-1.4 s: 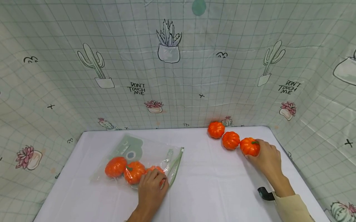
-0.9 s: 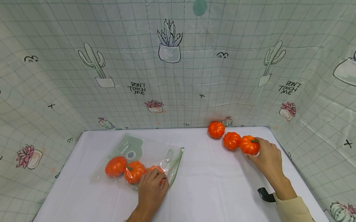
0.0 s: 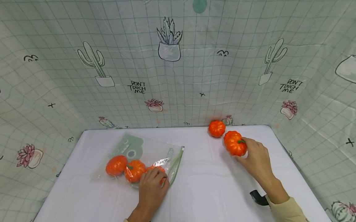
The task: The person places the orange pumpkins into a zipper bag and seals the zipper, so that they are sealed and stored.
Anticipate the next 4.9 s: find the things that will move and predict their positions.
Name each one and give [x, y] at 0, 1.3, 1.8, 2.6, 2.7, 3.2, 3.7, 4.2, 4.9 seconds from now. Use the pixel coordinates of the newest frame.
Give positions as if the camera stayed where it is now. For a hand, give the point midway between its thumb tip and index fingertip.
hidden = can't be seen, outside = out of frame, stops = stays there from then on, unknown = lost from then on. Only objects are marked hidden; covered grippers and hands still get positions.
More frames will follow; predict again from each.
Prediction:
small orange pumpkin: [237, 146] [211, 157] [204, 161] [194, 166] [193, 167] [188, 168] [183, 171] [179, 172] [176, 172]
right hand: [239, 147] [215, 158] [207, 162] [197, 167] [196, 167] [191, 168] [186, 171] [181, 173] [177, 172]

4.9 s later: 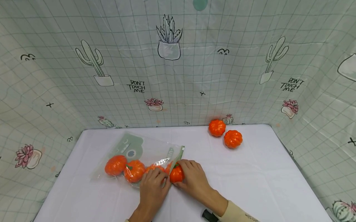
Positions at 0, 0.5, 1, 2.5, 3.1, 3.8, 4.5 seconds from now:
small orange pumpkin: [176, 172] [178, 172] [175, 169] [174, 165] [173, 163] [172, 161] [172, 160]
right hand: [177, 172] [180, 171] [178, 169] [181, 166] stops

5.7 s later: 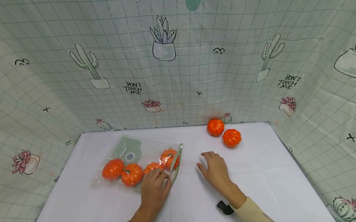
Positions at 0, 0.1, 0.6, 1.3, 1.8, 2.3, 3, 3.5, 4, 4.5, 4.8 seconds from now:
small orange pumpkin: [232, 138] [232, 138] [232, 138] [232, 138] [242, 137] [239, 136] [237, 141] [237, 143] [225, 149] [208, 158] [199, 162]
right hand: [201, 159] [204, 158] [219, 154] [231, 147] [232, 143] [236, 139] [235, 141] [234, 142] [223, 148] [206, 158] [198, 162]

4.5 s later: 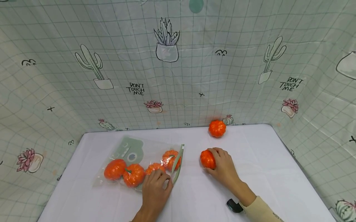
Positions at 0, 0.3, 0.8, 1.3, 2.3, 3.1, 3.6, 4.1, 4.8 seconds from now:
small orange pumpkin: [172, 160] [172, 160] [172, 160] [169, 160] [166, 159] [164, 159] [159, 158] [156, 158] [151, 157]
small orange pumpkin: [209, 159] [201, 163] [191, 164] [186, 165] [185, 169] [182, 164] [177, 166] [173, 165] [169, 163]
right hand: [208, 159] [200, 162] [190, 163] [186, 163] [188, 167] [185, 163] [182, 166] stops

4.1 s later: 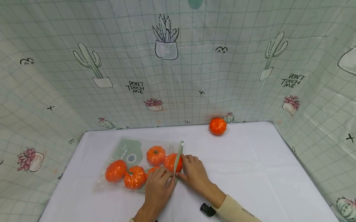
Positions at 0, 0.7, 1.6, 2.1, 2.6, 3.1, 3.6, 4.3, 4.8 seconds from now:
right hand: [180, 163] [180, 163] [198, 154] [218, 145] [226, 139] [227, 134] [224, 130] [220, 127] [219, 127]

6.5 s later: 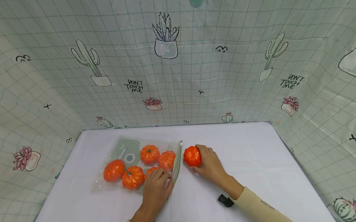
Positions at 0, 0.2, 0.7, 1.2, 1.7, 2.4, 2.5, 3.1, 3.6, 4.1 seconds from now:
small orange pumpkin: [193, 156] [190, 160] [187, 165] [185, 166] [183, 167] [180, 166] [179, 166] [178, 167] [175, 166] [174, 165]
right hand: [195, 156] [193, 160] [189, 164] [186, 165] [184, 166] [182, 166] stops

